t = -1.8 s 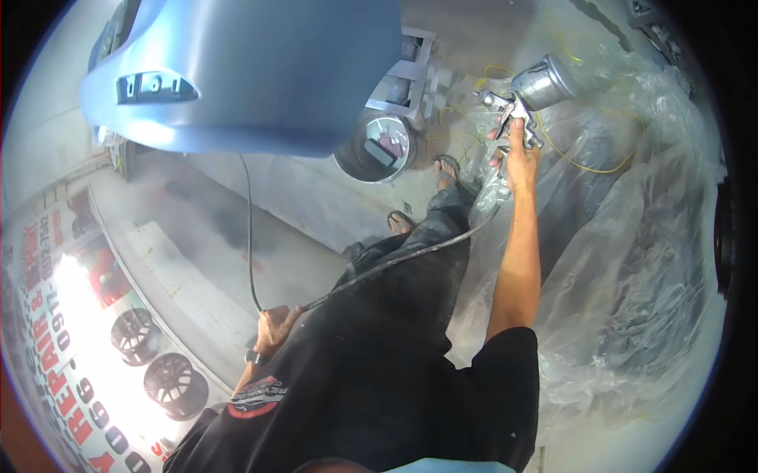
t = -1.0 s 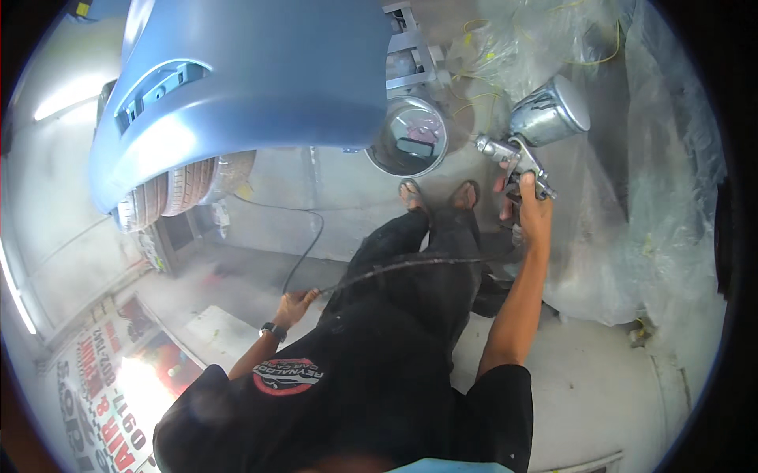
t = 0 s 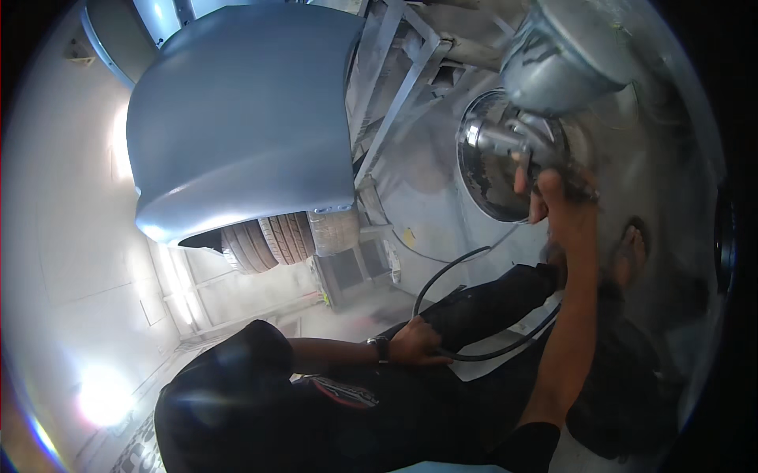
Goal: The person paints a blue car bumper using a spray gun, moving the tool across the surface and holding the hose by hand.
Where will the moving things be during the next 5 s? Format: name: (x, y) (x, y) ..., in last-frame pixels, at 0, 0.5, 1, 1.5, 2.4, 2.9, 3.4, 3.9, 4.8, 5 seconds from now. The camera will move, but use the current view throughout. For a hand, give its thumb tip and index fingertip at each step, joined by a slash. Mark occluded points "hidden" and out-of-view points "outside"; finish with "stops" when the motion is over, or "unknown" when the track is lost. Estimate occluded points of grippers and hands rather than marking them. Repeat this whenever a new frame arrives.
metal spray gun with paint cup: (542, 118) (545, 134) (553, 115) (480, 99) (544, 172) (576, 145) (583, 257) (268, 458) (194, 417) (200, 424)
black air hose: (474, 357) (478, 356) (476, 357) (468, 357) (479, 355) (476, 355) (474, 356) (486, 371) (461, 374) (465, 382)
left hand: (446, 362)/(428, 350) (444, 360)/(430, 346) (444, 363)/(431, 348) (441, 362)/(427, 348) (442, 357)/(427, 346) (442, 356)/(428, 344) (450, 357)/(437, 344) (456, 368)/(447, 350) (426, 350)/(422, 331) (425, 350)/(424, 331)
right hand: (540, 168)/(524, 167) (542, 189)/(528, 193) (531, 162)/(530, 162) (461, 131)/(470, 124) (552, 229)/(549, 222) (582, 202)/(570, 206) (573, 316)/(558, 295) outside/(324, 433) (176, 445)/(253, 426) (177, 447)/(258, 436)

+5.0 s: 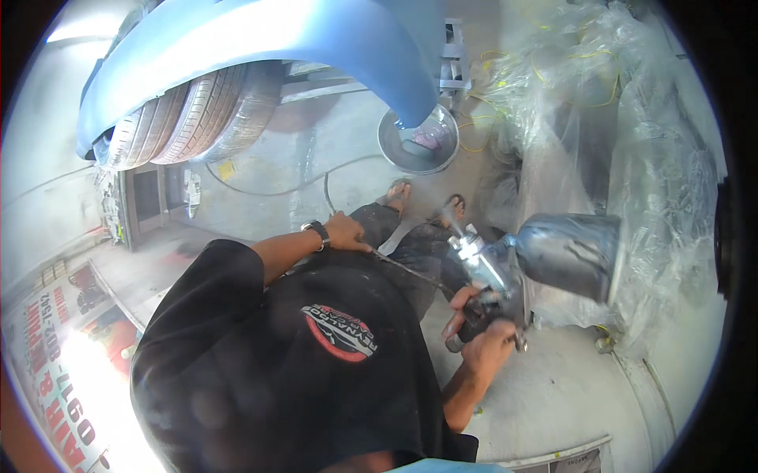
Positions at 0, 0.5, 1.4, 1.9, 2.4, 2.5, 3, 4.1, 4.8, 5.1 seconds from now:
metal spray gun with paint cup: (512, 266) (506, 269) (560, 270) (574, 256) hidden hidden hidden hidden hidden hidden
black air hose: (409, 270) (413, 274) (427, 268) (429, 267) (473, 232) (480, 230) (490, 250) (496, 217) (499, 223) (481, 223)
left hand: (369, 252)/(352, 241) (376, 249)/(360, 238) (384, 242)/(366, 233) (380, 239)/(360, 232) (386, 225)/(374, 221) (386, 226)/(369, 225) (386, 231)/(376, 227) (386, 230)/(366, 234) (385, 231)/(366, 233) (375, 220)/(353, 228)
right hand: (515, 317)/(478, 282) (500, 311)/(472, 284) (563, 351)/(520, 282) (572, 295)/(544, 256) unknown

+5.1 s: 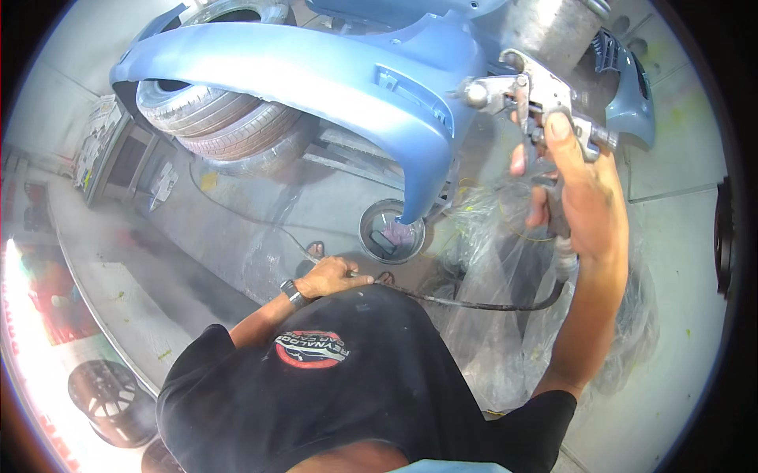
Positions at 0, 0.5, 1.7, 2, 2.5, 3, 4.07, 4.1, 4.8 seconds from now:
metal spray gun with paint cup: (545, 85) (508, 47) outside outside (501, 145) (290, 90) (389, 353) (384, 344) (365, 319)
black air hose: (444, 302) (403, 325) (376, 321) (360, 282) (343, 336) (189, 264) (255, 328) (252, 325) (282, 251)
left hand: (369, 280)/(346, 281) (308, 258)/(311, 257) (297, 273)/(307, 276) (285, 266)/(296, 269) (293, 269)/(299, 275) (272, 258)/(287, 265) (282, 337)/(299, 338) (282, 339)/(301, 339) (284, 329)/(297, 329)
right hand: (558, 110)/(524, 118) (493, 37)/(505, 79) outside outside (483, 151)/(495, 186) (244, 118)/(302, 146) (357, 365)/(389, 346) (349, 359)/(383, 339) (327, 321)/(360, 307)

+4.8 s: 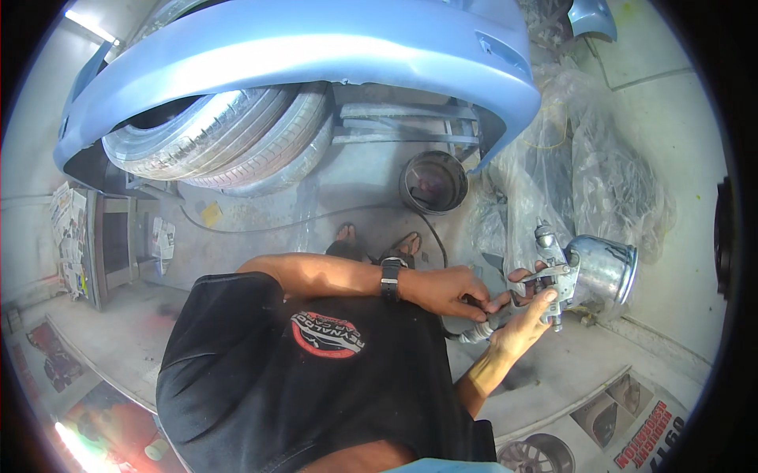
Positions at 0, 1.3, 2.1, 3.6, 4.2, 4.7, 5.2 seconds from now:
metal spray gun with paint cup: (568, 272) (533, 272) (411, 261) (439, 210) (436, 205) (484, 274) (617, 238)
black air hose: (442, 251) (450, 247) (272, 227) (480, 282) (461, 271) (422, 221) (481, 271)
left hand: (481, 322)/(484, 314) (328, 275)/(331, 267) (287, 337)/(311, 281) unknown
right hand: (555, 289)/(541, 266) (501, 285)/(505, 268) (377, 292)/(387, 259) (426, 253)/(450, 234) (429, 244)/(443, 229) (457, 265)/(480, 249) (603, 246)/(593, 244)

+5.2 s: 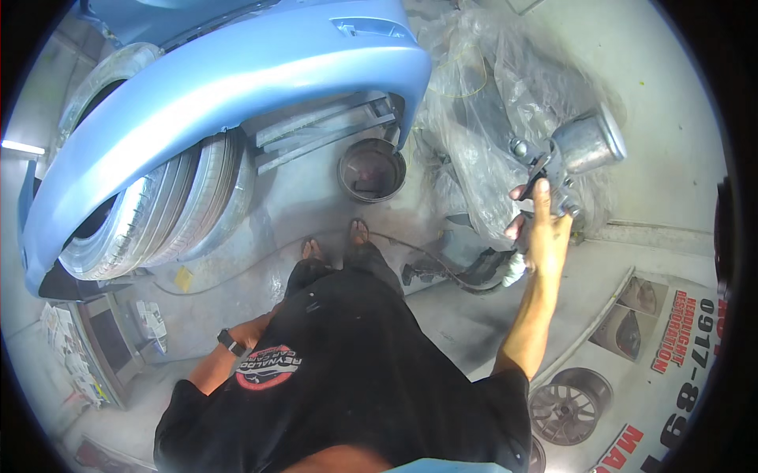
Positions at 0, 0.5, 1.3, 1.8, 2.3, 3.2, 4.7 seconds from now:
metal spray gun with paint cup: (554, 163) (569, 85) (549, 99) (529, 30) outside outside hidden
black air hose: (420, 251) (481, 200) (469, 208) (389, 206) (253, 203) (330, 188) (103, 291)
right hand: (541, 179)/(531, 179) (577, 99)/(541, 99) (572, 127)/(533, 123) (550, 52)/(509, 53) outside outside unknown

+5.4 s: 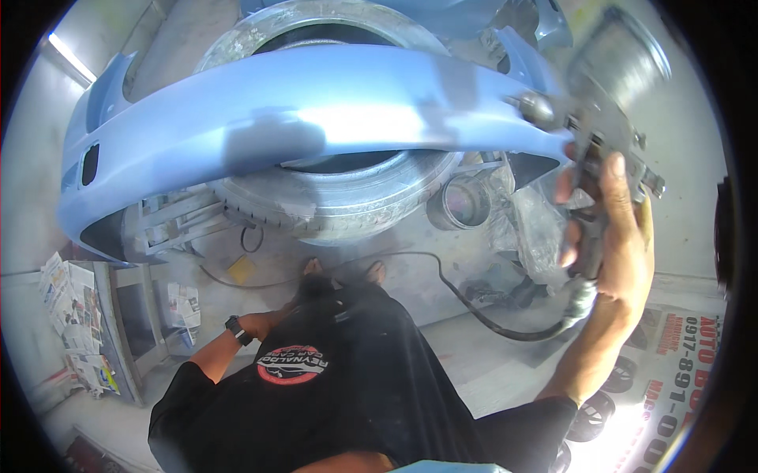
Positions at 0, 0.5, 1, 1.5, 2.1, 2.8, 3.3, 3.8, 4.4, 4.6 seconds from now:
metal spray gun with paint cup: (598, 118) (612, 155) (643, 220) (558, 205) (593, 279) (591, 257) (571, 256) (583, 255) (546, 288) (519, 318)
black air hose: (450, 285) (460, 271) (454, 300) (438, 296) (467, 289) (489, 292) (504, 270) (509, 265) (456, 292) (413, 308)
left hand: (286, 355)/(305, 302) (288, 361)/(311, 306) (285, 360)/(310, 307) (290, 359)/(305, 312) (293, 347)/(313, 305) (300, 353)/(316, 316) (328, 358)/(338, 321) (337, 360)/(345, 326) (259, 345)/(278, 322) (239, 344)/(259, 323)
right hand: (617, 145)/(581, 153) (629, 182)/(600, 181) (645, 233)/(622, 231) (565, 285)/(527, 245) (589, 296)/(574, 282) (588, 264)/(572, 256) (577, 278)/(558, 264) (578, 261)/(563, 257) (537, 309)/(523, 294) (509, 354)/(493, 325)

